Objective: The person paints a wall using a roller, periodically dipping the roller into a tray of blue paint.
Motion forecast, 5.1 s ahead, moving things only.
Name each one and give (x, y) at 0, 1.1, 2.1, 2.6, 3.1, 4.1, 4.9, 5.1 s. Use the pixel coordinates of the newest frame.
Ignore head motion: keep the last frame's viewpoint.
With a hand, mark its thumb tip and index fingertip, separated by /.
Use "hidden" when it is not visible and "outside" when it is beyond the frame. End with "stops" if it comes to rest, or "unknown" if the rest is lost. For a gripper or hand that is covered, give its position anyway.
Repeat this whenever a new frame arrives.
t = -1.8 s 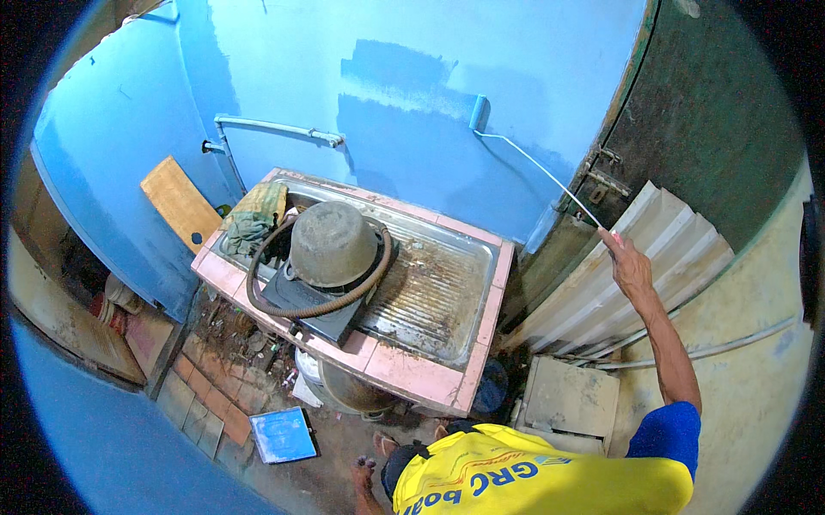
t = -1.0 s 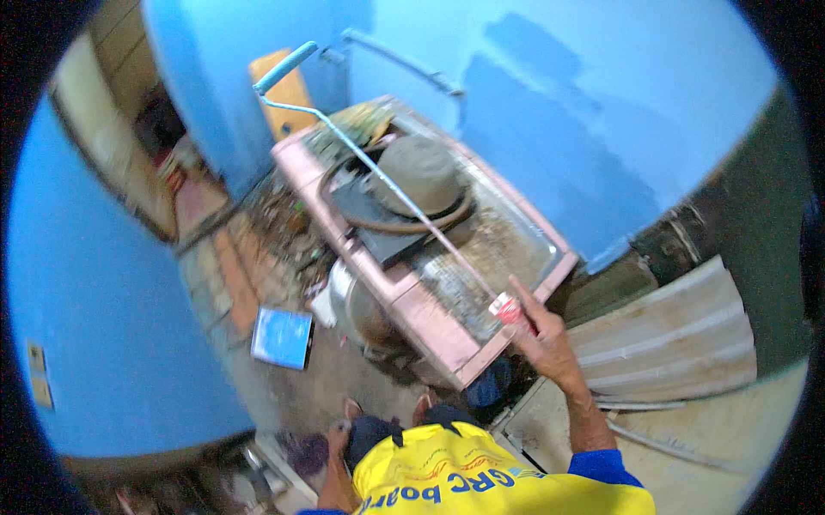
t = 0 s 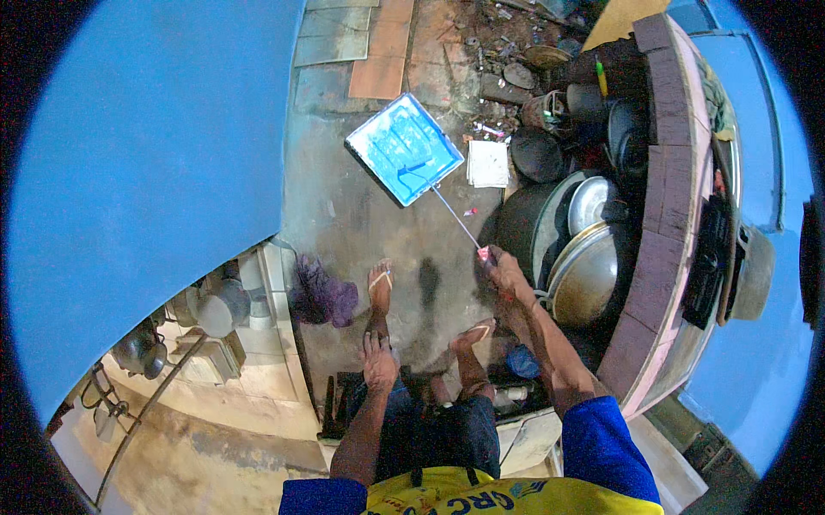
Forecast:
long-handled paint roller: (454, 216) (433, 225) (435, 225) (435, 222) (438, 223) (481, 259) hidden hidden
left hand: (393, 353)/(383, 337) (394, 351)/(385, 340) (393, 350)/(385, 337) (393, 347)/(385, 337) (393, 349)/(385, 338) (390, 340)/(382, 322) (470, 335)/(461, 329) (477, 343)/(469, 338)
right hand: (484, 260)/(488, 252) (464, 287)/(469, 275) (469, 285)/(474, 283) (466, 283)/(472, 273) (473, 285)/(477, 280) (509, 359)/(520, 352) (713, 489)/(728, 489) (719, 489)/(733, 488)

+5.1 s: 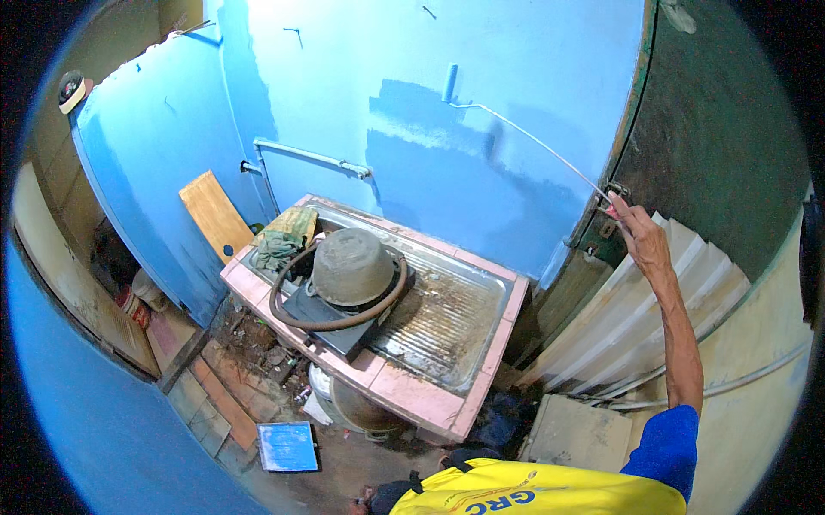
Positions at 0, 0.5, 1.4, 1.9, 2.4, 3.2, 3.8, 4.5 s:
long-handled paint roller: (539, 142) (536, 121) (449, 103) (585, 156) (652, 194) (469, 127) (406, 125) (560, 192)
left hand: (364, 488)/(364, 490) (373, 482)/(375, 485) (346, 472)/(349, 475) (350, 466)/(352, 469) (374, 472)/(375, 477) (355, 473)/(355, 476) (344, 476)/(343, 478) (364, 464)/(363, 468)
right hand: (622, 225)/(614, 195) (621, 188)/(607, 157) (521, 144)/(510, 124) (663, 235)/(651, 202) (715, 277)/(711, 248) (544, 175)/(532, 153) (462, 159)/(451, 144) (629, 265)/(622, 240)

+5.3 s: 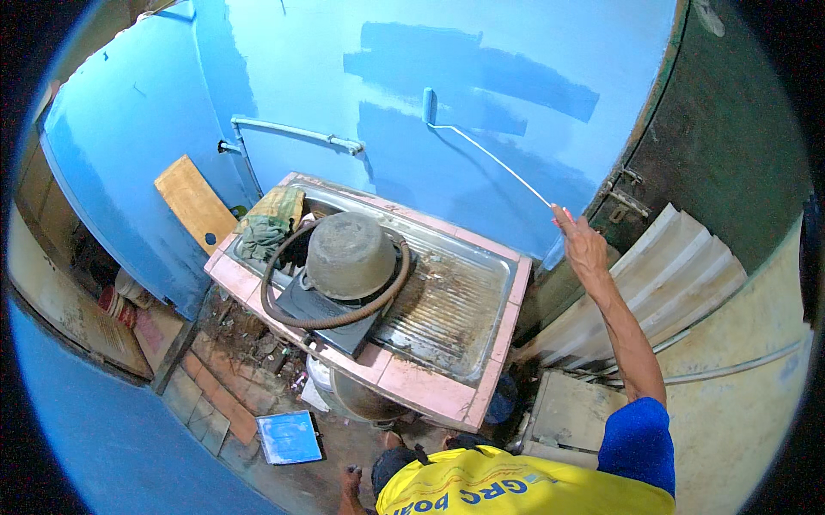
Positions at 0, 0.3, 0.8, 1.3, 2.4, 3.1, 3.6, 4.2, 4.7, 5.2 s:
long-handled paint roller: (498, 160) (444, 149) (420, 143) (539, 199) (486, 156) (388, 112) (519, 153) (624, 195) (546, 144) (427, 105)
left hand: (361, 467)/(359, 469) (348, 473)/(346, 473) (338, 471)/(336, 470) (364, 461)/(363, 463) (360, 465)/(356, 465) (354, 475)/(349, 473) (367, 472)/(363, 469) (381, 465)/(377, 463) (371, 467)/(367, 467) (352, 463)/(350, 464)
right hand: (566, 227)/(557, 206) (507, 206)/(498, 190) (481, 197)/(469, 178) (602, 279)/(594, 254) (559, 227)/(551, 203) (450, 147)/(438, 130) (595, 222)/(586, 197) (674, 289)/(676, 264) (618, 221)/(610, 189) (503, 153)/(488, 131)

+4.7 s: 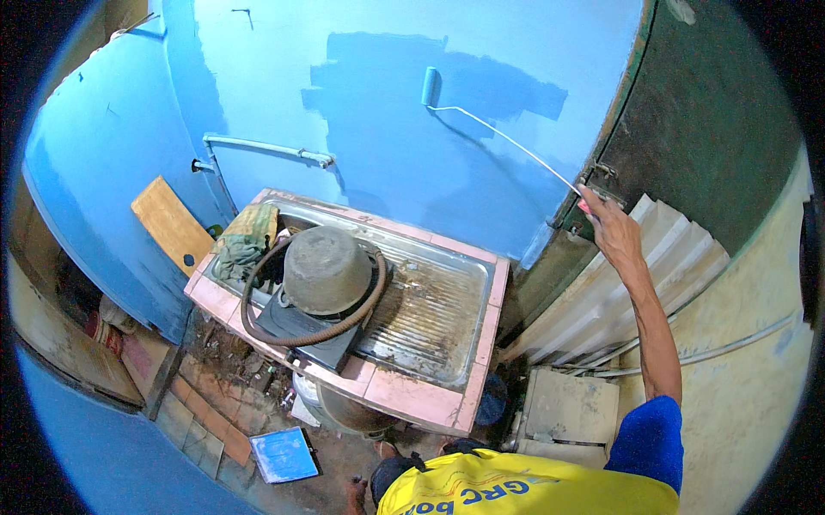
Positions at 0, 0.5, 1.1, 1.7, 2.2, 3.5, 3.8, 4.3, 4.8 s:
long-handled paint roller: (516, 145) (394, 114) (395, 113) (583, 186) (634, 241) (530, 196) (595, 234) (627, 256) (611, 246)
left hand: (367, 479)/(363, 479) (348, 476)/(346, 477) (349, 479)/(346, 478) (359, 473)/(354, 472) (380, 476)/(375, 474) (366, 483)/(361, 481) (370, 474)/(366, 473) (380, 468)/(375, 464) (383, 478)/(377, 476)
right hand: (593, 218)/(584, 186) (473, 158)/(457, 137) (473, 153)/(458, 132) (649, 264)/(645, 237) (682, 323)/(683, 299) (593, 264)/(586, 242) (645, 304)/(642, 283) (670, 326)/(671, 305) (657, 315)/(657, 296)

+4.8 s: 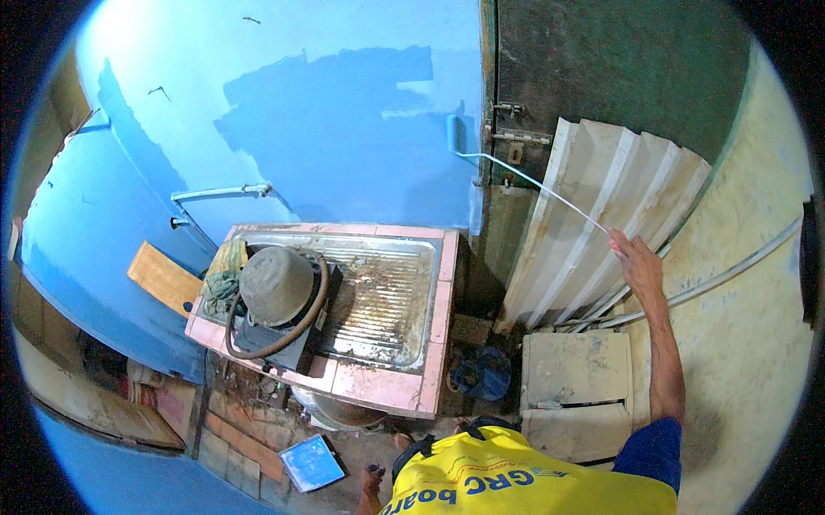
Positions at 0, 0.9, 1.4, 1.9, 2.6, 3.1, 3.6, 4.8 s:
long-handled paint roller: (541, 188) (447, 231) (469, 219) (472, 214) (472, 165) (469, 228) (467, 172) (446, 201)
left hand: (386, 466)/(381, 465) (376, 436)/(376, 431) (341, 445)/(342, 446) (337, 435)/(337, 436) (338, 430)/(338, 430) (339, 433)/(338, 432) (341, 432)/(341, 432) (337, 449)/(337, 449)
right hand: (622, 252)/(614, 230) (466, 363)/(456, 354) (457, 316)/(447, 319) (468, 294)/(456, 301) (468, 244)/(455, 255) (460, 305)/(452, 315) (461, 255)/(453, 266) (437, 281)/(435, 292)

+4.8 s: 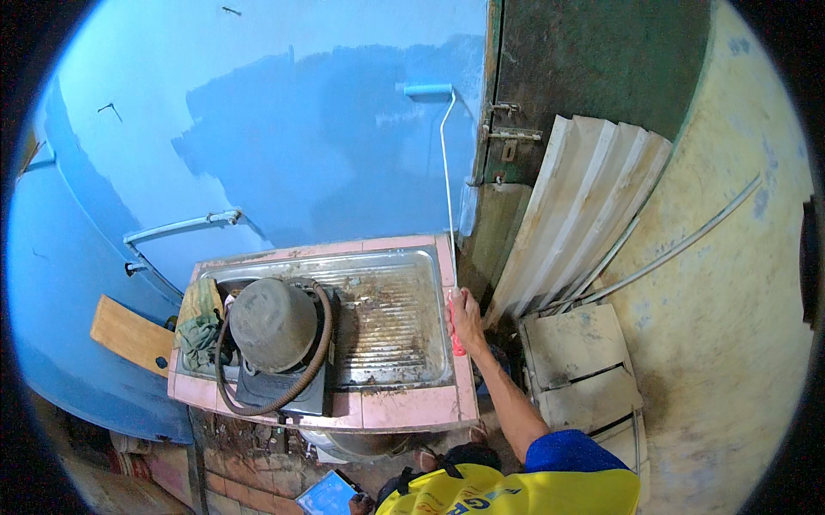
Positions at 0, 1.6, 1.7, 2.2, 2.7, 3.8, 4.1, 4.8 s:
long-handled paint roller: (449, 206) (430, 183) (428, 197) (423, 200) (415, 228) (477, 191) (472, 192) (483, 196)
right hand: (455, 289)/(451, 301) (440, 272)/(431, 282) (436, 282)/(428, 292) (434, 292)/(427, 304) (422, 312)/(419, 324) (487, 278)/(472, 291) (486, 276)/(473, 292) (495, 284)/(479, 298)

